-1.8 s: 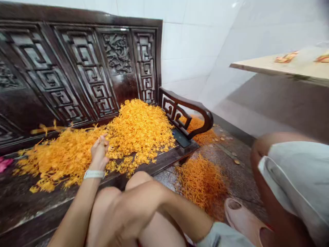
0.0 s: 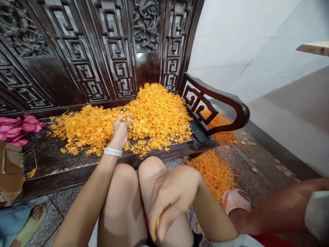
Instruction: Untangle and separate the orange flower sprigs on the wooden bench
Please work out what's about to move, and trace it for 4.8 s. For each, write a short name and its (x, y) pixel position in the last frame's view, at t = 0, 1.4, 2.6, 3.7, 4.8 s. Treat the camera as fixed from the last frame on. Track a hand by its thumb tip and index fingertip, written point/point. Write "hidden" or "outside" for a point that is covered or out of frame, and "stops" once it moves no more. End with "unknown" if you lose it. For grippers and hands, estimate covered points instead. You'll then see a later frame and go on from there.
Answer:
orange flower sprig: (121, 115) (134, 126) (142, 133) (145, 122) (124, 116)
left hand: (131, 118)/(129, 114) (136, 119)/(131, 115) (140, 119)/(141, 124) (139, 121)/(141, 123) (132, 117)/(129, 119)
right hand: (172, 239)/(175, 239) (141, 124)/(142, 128) (145, 123)/(147, 126) (153, 121)/(152, 123) (152, 156)/(141, 158)

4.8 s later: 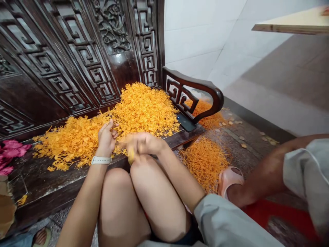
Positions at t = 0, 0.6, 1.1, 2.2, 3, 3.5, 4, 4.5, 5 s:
orange flower sprig: (107, 121) (111, 116) hidden (137, 134) (112, 125) (152, 149) (216, 165) hidden hidden
left hand: (116, 120)/(114, 123) (126, 125)/(123, 124) unknown
right hand: (132, 154)/(124, 158) (126, 138)/(133, 144) (136, 143)/(131, 151) (142, 123)/(140, 131) (139, 125)/(129, 129) (158, 147)/(160, 151) (209, 173)/(211, 179) (158, 154)/(157, 154) (126, 137)/(126, 137)

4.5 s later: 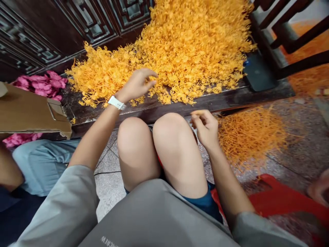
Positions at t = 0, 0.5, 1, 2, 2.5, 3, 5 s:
orange flower sprig: hidden hidden (127, 50) hidden outside outside (83, 18)
left hand: (157, 84)/(156, 79) (123, 58)/(116, 58) (131, 69)/(121, 56) (105, 76)/(71, 59) outside outside/(134, 13) (108, 5)/(117, 16)
right hand: (192, 115)/(191, 115) (154, 84)/(154, 85) (120, 39)/(132, 56) unknown

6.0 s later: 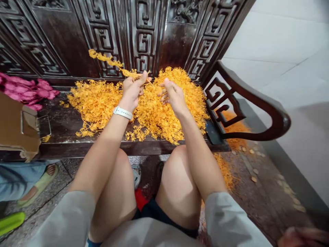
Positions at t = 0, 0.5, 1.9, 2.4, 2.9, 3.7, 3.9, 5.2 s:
orange flower sprig: (117, 66) (108, 60) (125, 62) (167, 80) (177, 79) (168, 89) (167, 85) (167, 91)
left hand: (149, 68)/(144, 76) (132, 71)/(129, 80) (150, 81)/(141, 78) (164, 92)/(157, 85) (172, 106)/(171, 92) (170, 85)/(167, 91) (169, 87)/(165, 91) (177, 90)/(171, 92)
right hand: (163, 79)/(162, 89) (169, 80)/(161, 93) (177, 80)/(179, 84) (174, 76)/(171, 84) unknown

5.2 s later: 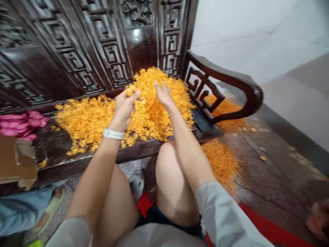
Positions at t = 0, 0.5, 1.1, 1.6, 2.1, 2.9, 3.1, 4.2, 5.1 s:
orange flower sprig: (134, 93) (124, 84) (116, 77) (128, 81) (129, 85) (121, 89) (100, 97) (105, 86) (113, 74)
left hand: (141, 89)/(138, 92) (128, 82)/(128, 87) (107, 71)/(118, 75) (128, 84)/(127, 86) (129, 81)/(130, 92) (123, 80)/(122, 88) (96, 82)/(102, 93) (118, 82)/(112, 85) (123, 83)/(120, 88)

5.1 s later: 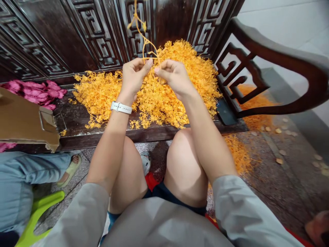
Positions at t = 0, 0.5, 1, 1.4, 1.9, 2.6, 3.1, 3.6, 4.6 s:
orange flower sprig: (145, 41) (141, 42) (150, 44) (154, 32) (149, 66) (126, 51) (114, 39) (143, 42) (143, 62)
left hand: (154, 54)/(148, 62) (133, 44)/(143, 58) (167, 62)/(161, 61) (163, 58)/(160, 62) (161, 72)/(148, 80) (125, 53)/(123, 62) (146, 57)/(143, 64) (173, 72)/(167, 79) (160, 66)/(158, 66)
right hand: (155, 59)/(161, 70) (175, 46)/(169, 63) (167, 62)/(173, 60) (183, 55)/(186, 56) (189, 49)/(190, 55) (167, 88)/(164, 85) (190, 48)/(183, 52) (184, 70)/(186, 61) (169, 67)/(168, 65)

